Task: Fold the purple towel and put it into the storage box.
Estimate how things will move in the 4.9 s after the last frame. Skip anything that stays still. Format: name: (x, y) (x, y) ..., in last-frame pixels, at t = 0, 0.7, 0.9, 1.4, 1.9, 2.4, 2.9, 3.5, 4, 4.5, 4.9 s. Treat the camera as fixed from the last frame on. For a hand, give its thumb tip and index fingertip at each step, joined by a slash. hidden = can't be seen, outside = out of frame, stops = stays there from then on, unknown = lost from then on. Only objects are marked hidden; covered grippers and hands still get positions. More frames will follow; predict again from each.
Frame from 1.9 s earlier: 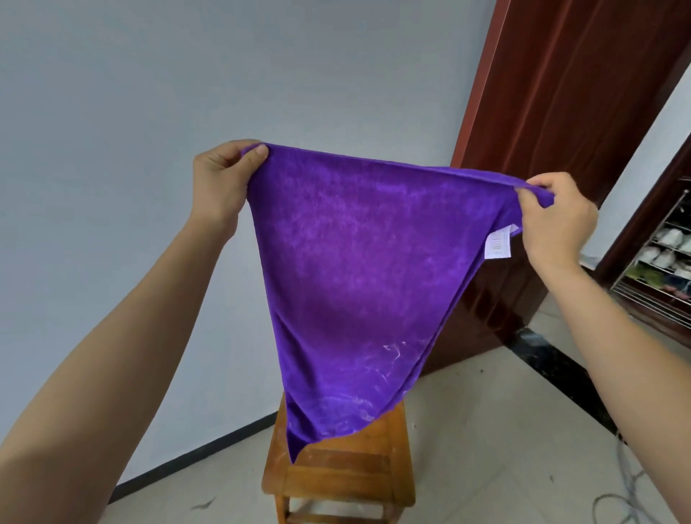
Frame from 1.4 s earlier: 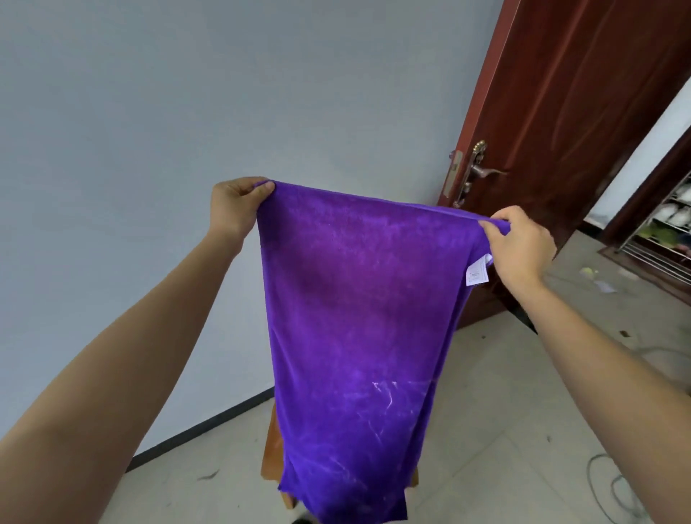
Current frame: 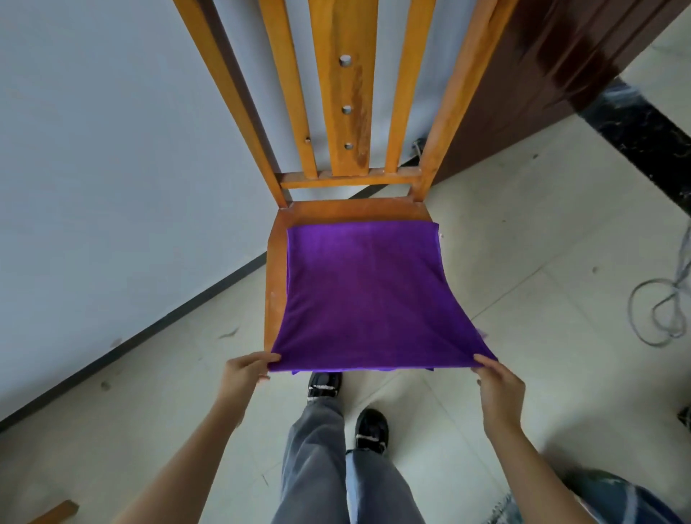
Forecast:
purple towel: (369, 300) (363, 307) (364, 304) (365, 299) (363, 311) (366, 309) (366, 310) (367, 310) (370, 330) (337, 284) (335, 198)
left hand: (266, 368)/(280, 357) (274, 374)/(283, 366) (273, 368)/(278, 357) (296, 374)/(297, 374) (285, 377)/(284, 381) (298, 379)/(296, 379) (277, 372)/(281, 371) (304, 383)/(303, 384) (276, 374)/(274, 384) (158, 207)/(137, 222) (138, 223)/(132, 230)
right hand: (477, 371)/(469, 357) (444, 374)/(439, 372) (448, 374)/(445, 371) (429, 368)/(429, 360) (442, 379)/(443, 380) (445, 376)/(447, 377) (448, 375)/(450, 376) (455, 373)/(457, 374) (480, 365)/(485, 365) (523, 179)/(535, 156) (529, 190)/(534, 173)

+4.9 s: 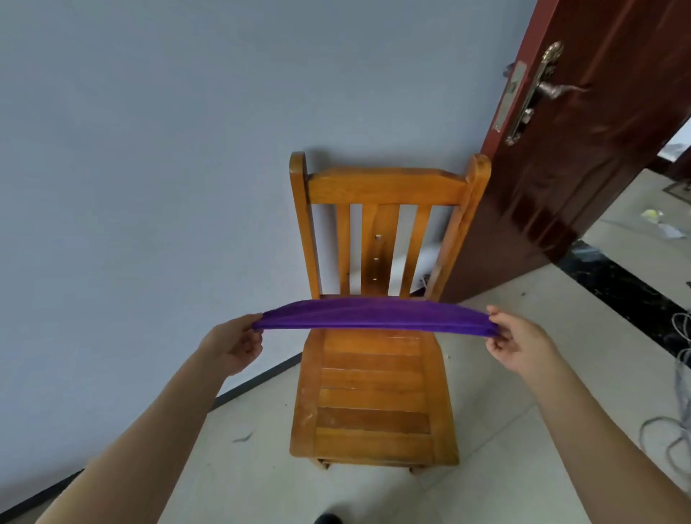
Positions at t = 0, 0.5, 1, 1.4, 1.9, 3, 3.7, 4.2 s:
purple towel: (375, 316) (365, 420) (363, 416) (364, 418) (358, 413) (329, 415) (226, 432) outside
left hand: (263, 321)/(261, 324) (285, 437)/(288, 435) (293, 378)/(297, 382) (297, 444)/(292, 439) (296, 448)/(296, 448) (294, 480)/(311, 448) outside/(198, 466) unknown
right hand: (486, 320)/(486, 311) (458, 441)/(453, 438) (434, 403)/(430, 398) (422, 449)/(435, 452) (415, 427)/(418, 425) (352, 465)/(339, 445) (279, 440)/(239, 433) outside

